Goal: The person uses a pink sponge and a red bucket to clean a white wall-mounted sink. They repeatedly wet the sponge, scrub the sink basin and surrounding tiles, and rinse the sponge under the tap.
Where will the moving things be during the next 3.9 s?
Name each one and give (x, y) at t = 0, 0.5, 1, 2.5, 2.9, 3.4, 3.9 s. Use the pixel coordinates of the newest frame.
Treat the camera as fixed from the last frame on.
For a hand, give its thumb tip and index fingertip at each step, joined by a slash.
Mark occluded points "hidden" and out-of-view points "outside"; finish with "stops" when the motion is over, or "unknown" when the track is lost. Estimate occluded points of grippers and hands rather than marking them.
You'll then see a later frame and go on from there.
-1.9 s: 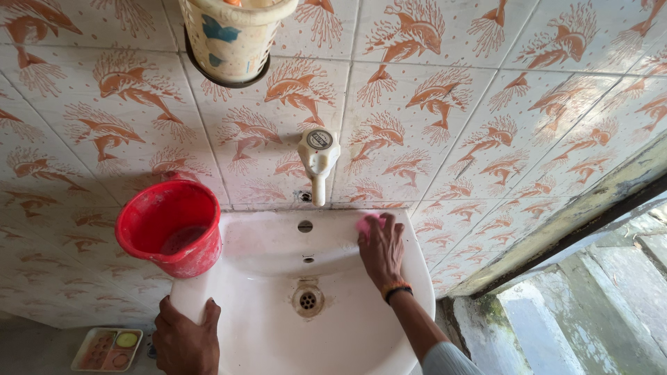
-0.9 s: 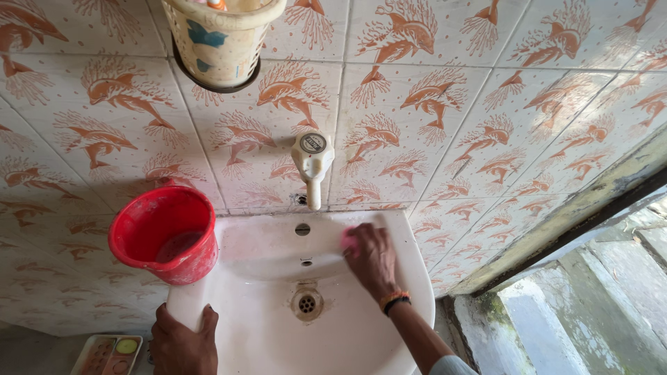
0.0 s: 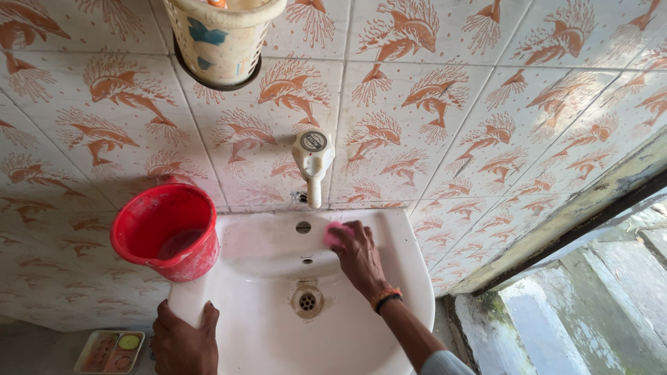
pink sponge: (336, 234) (340, 235) (338, 234) (339, 229) (385, 216) (386, 213) (361, 222)
right hand: (334, 249)/(333, 233) (340, 250)/(337, 236) (338, 246)/(334, 232) (339, 243)/(338, 224) (374, 222)/(383, 209) (375, 218)/(390, 204) (352, 227)/(360, 212)

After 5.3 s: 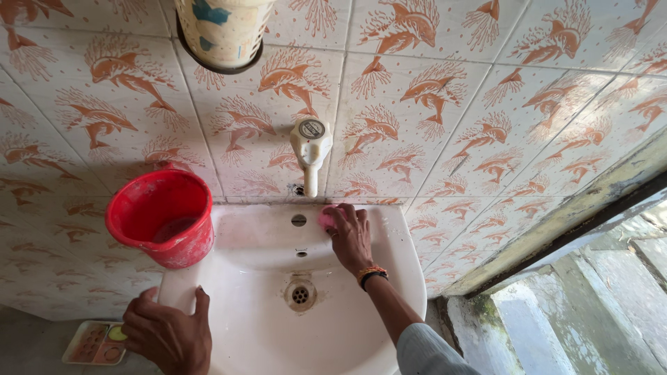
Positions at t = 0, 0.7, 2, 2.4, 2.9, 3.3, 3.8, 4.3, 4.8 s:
pink sponge: (329, 218) (327, 217) (359, 211) (334, 231) (348, 225) (316, 215) (321, 216) (315, 214) (348, 213)
left hand: (198, 292)/(149, 291) (249, 246)/(251, 247) (250, 245)/(251, 241) (244, 243)/(248, 227) (241, 241)/(246, 224) (250, 248)/(249, 230) (243, 242)/(246, 226) (242, 242)/(246, 241) (247, 239)/(250, 238)
right hand: (332, 232)/(326, 213) (326, 226)/(326, 209) (352, 225)/(354, 208) (333, 238)/(326, 226) (348, 228)/(338, 226) (320, 227)/(313, 214) (326, 234)/(315, 216) (317, 226)/(315, 208) (348, 226)/(345, 210)

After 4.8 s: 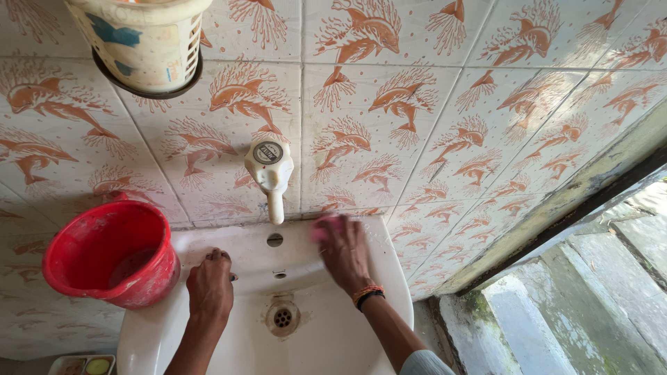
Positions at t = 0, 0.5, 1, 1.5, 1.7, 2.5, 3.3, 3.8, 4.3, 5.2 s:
pink sponge: (326, 229) (319, 234) (309, 232) (289, 239) (349, 221) (365, 241) (353, 236) (366, 223) (371, 219) (375, 220)
left hand: (220, 265)/(223, 263) (240, 261)/(224, 249) (256, 255)/(223, 246) stops
right hand: (328, 242)/(323, 226) (319, 247)/(315, 232) (308, 245)/(306, 226) (294, 250)/(292, 231) (334, 234)/(337, 216) (363, 248)/(358, 235) (356, 248)/(349, 235) (359, 233)/(360, 221) (363, 227)/(369, 212) (363, 225)/(369, 212)

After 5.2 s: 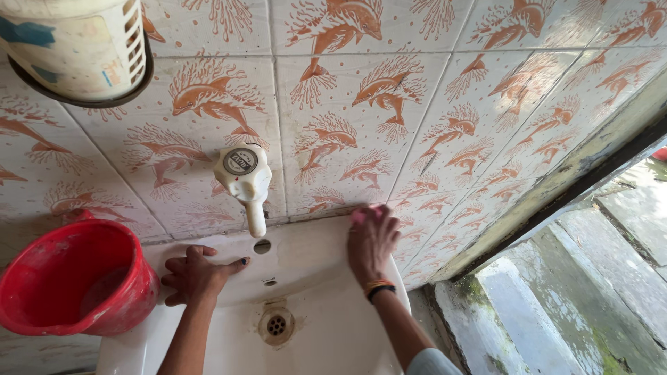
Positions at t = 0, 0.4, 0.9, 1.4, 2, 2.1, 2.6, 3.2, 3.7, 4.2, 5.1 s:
pink sponge: (366, 217) (373, 215) (367, 217) (325, 229) (334, 228) (342, 220) (323, 229) (269, 258) (285, 238) (275, 253) (280, 259)
right hand: (354, 224)/(359, 210) (364, 223)/(369, 210) (357, 224)/(360, 210) (326, 240)/(328, 220) (326, 232)/(327, 221) (333, 234)/(338, 217) (319, 235)/(322, 220) (267, 265)/(262, 256) (282, 252)/(278, 241) (275, 263)/(271, 252) (282, 268)/(275, 257)

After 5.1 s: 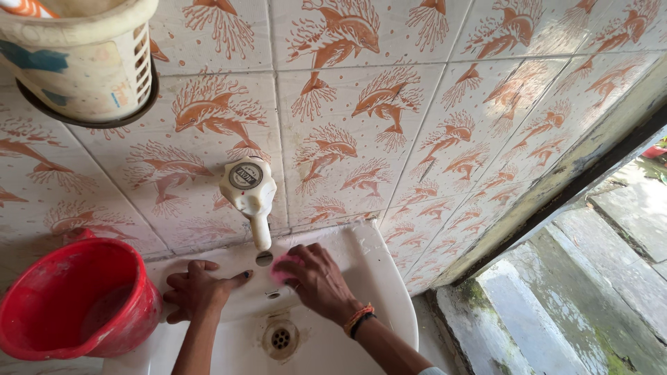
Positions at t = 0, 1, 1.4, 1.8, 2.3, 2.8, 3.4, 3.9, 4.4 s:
pink sponge: (286, 270) (291, 245) (335, 231) (323, 238) (316, 241) (336, 246) (356, 230) (368, 236) (361, 237)
right hand: (287, 279)/(280, 268) (282, 260)/(279, 244) (324, 243)/(323, 230) (316, 245)/(315, 232) (314, 250)/(308, 238) (334, 255)/(329, 241) (356, 241)/(348, 231) (368, 242)/(362, 234) (361, 244)/(355, 241)

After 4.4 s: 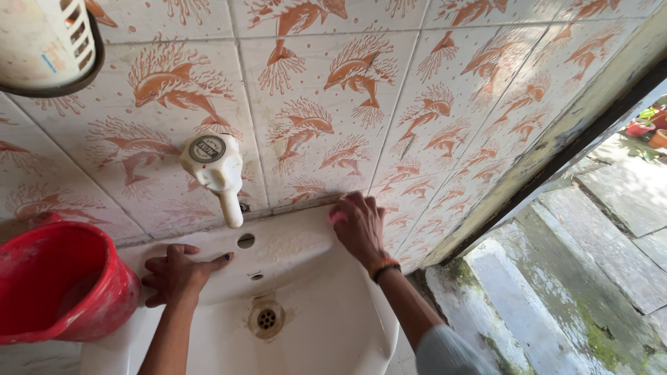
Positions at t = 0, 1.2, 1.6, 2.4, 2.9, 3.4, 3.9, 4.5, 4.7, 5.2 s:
pink sponge: (340, 214) (283, 249) (291, 224) (324, 211) (324, 212) (318, 218) (340, 211) (340, 208) (314, 233) (314, 218)
right hand: (340, 220)/(333, 218) (288, 260)/(281, 249) (289, 231)/(287, 220) (315, 223)/(308, 211) (321, 222)/(313, 211) (319, 224)/(310, 217) (341, 219)/(332, 213) (343, 216)/(330, 211) (320, 239)/(311, 231) (305, 231)/(296, 218)

